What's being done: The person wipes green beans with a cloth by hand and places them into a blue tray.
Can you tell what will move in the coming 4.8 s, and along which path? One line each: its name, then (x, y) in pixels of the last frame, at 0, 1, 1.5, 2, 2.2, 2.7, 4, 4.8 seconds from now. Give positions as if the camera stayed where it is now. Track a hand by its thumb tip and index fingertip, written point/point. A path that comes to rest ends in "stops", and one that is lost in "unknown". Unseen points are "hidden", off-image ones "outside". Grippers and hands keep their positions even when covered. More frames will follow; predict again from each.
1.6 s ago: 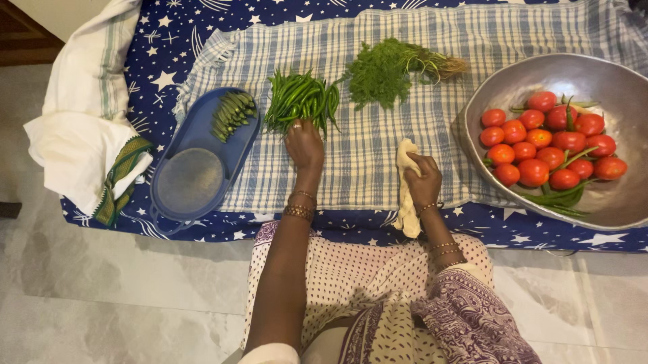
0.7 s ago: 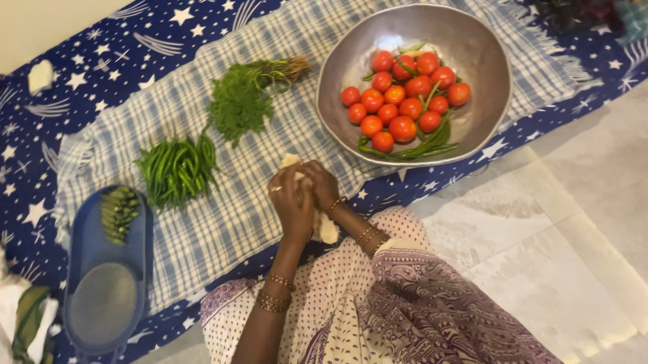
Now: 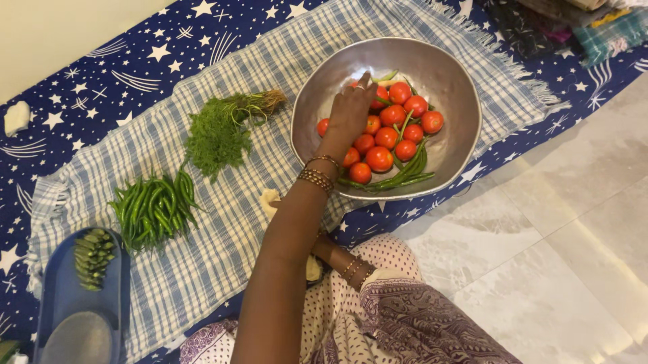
cream wiping cloth: (289, 227) (287, 240) (286, 243) (294, 234) (275, 237) (264, 230) (266, 228) (290, 219)
long green bean: (380, 99) (233, 208) (251, 232) (252, 224) (254, 235) (257, 237) (254, 231) (257, 222)
left hand: (361, 104)/(371, 85) (224, 236)/(227, 229) (249, 258)/(242, 253) (251, 250)/(243, 245) (251, 250)/(248, 249) (253, 250)/(250, 252) (248, 248)/(246, 249) (247, 246)/(246, 249)
right hand: (285, 222)/(275, 210) (277, 225)/(270, 212) (276, 227)/(269, 212) (288, 226)/(282, 205) (274, 239)/(266, 225) (265, 229)/(257, 223) (269, 229)/(259, 220) (284, 211)/(276, 201)

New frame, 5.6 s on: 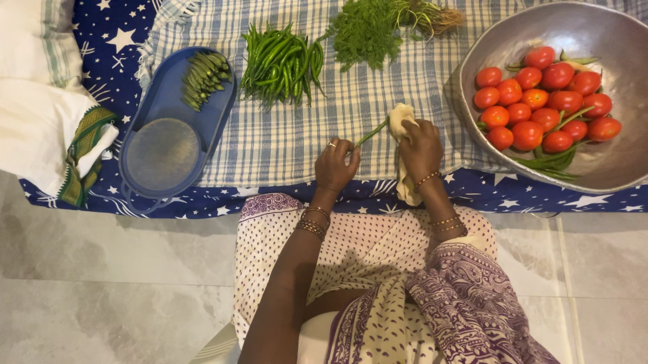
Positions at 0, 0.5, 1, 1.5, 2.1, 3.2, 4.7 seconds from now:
cream wiping cloth: (402, 147) (362, 147) (409, 146) (372, 147) (383, 141) (394, 144) (398, 143)
right hand: (404, 138)/(404, 124) (365, 158)/(360, 143) (412, 134)/(411, 120) (374, 148)/(370, 134) (383, 141)/(382, 129) (396, 138)/(394, 123) (395, 136)/(398, 121)

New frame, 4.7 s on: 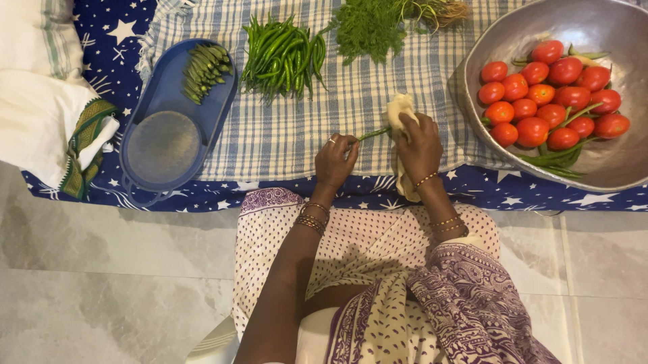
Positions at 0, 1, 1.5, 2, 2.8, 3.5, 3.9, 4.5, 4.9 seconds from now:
cream wiping cloth: (401, 140) (386, 134) (365, 144) (373, 142) (382, 142) (382, 143) (384, 143) (388, 144) (390, 144)
long green bean: (375, 133) (368, 137) (384, 131) (389, 128) (365, 138) stops
right hand: (398, 133)/(402, 118) (386, 137)/(384, 123) (369, 152)/(363, 135) (378, 149)/(372, 130) (387, 143)/(381, 127) (388, 143)/(383, 127) (389, 144)/(385, 127) (392, 142)/(388, 125) (393, 141)/(390, 124)

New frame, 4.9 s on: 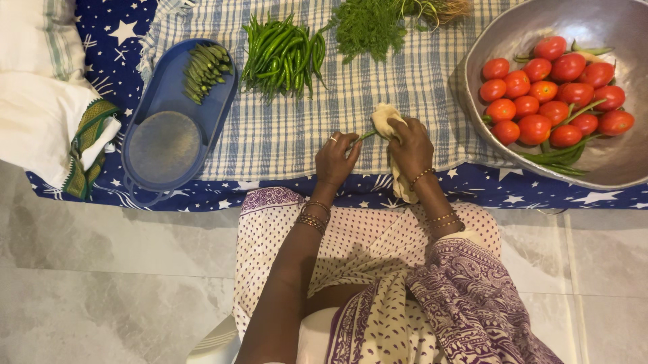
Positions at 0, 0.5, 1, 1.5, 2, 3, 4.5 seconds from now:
cream wiping cloth: (390, 142) (391, 142) (400, 140) (365, 141) (392, 142) (369, 142) (410, 143)
long green bean: (370, 134) (371, 134) (375, 133) (384, 126) (370, 134) (384, 126) (377, 129)
right hand: (394, 138)/(390, 122) (397, 139)/(393, 120) (404, 135)/(402, 117) (371, 150)/(365, 133) (397, 138)/(392, 122) (373, 149)/(369, 133) (414, 133)/(413, 114)

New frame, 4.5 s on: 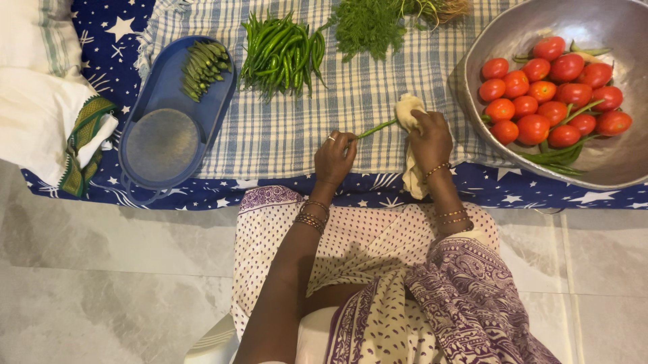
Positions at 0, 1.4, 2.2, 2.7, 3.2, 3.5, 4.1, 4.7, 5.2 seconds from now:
cream wiping cloth: (410, 142) (366, 139) (411, 140) (412, 140) (409, 144) (408, 144) (407, 144) (406, 146) (415, 123)
long green bean: (378, 127) (381, 120) (379, 129) (372, 118) (292, 74) (289, 60) (293, 57) hidden hidden
left hand: (354, 141)/(353, 141) (355, 140)/(352, 139) (358, 141)/(355, 142) (348, 135)/(347, 135) (295, 91)/(297, 91) (288, 73)/(287, 76) (294, 77)/(290, 79) (343, 110)/(338, 108) (538, 130)/(539, 118)
right hand: (414, 132)/(414, 113) (369, 143)/(364, 130) (415, 126)/(416, 109) (417, 127)/(418, 110) (412, 131)/(413, 113) (412, 130)/(412, 113) (411, 131)/(411, 114) (408, 131)/(412, 114) (411, 128)/(421, 110)

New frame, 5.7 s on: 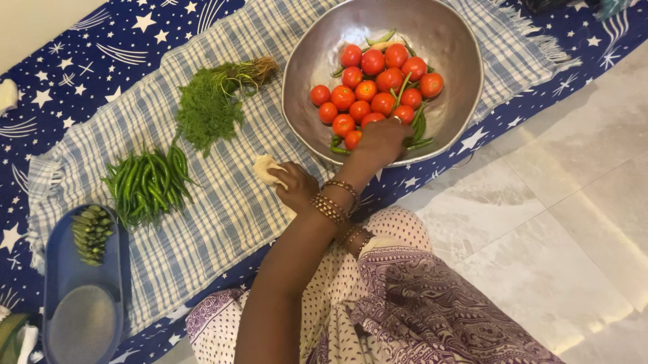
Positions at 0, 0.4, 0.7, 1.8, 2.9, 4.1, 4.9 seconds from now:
cream wiping cloth: (271, 174) (270, 175) (269, 174) (303, 211) (267, 195) (267, 227) (267, 226)
short green bean: hidden hidden (393, 99) (278, 160) (247, 203) (254, 202) (257, 199)
left hand: (401, 148)/(409, 138) (387, 132)/(387, 130) (394, 129)/(394, 130) (285, 157)/(276, 144) (246, 214)/(242, 211) stops
right hand: (278, 186)/(270, 171) (279, 186)/(271, 171) (278, 187)/(270, 172) (279, 185)/(282, 167) (272, 196)/(260, 183) (258, 230)/(246, 216) (256, 228)/(244, 214)

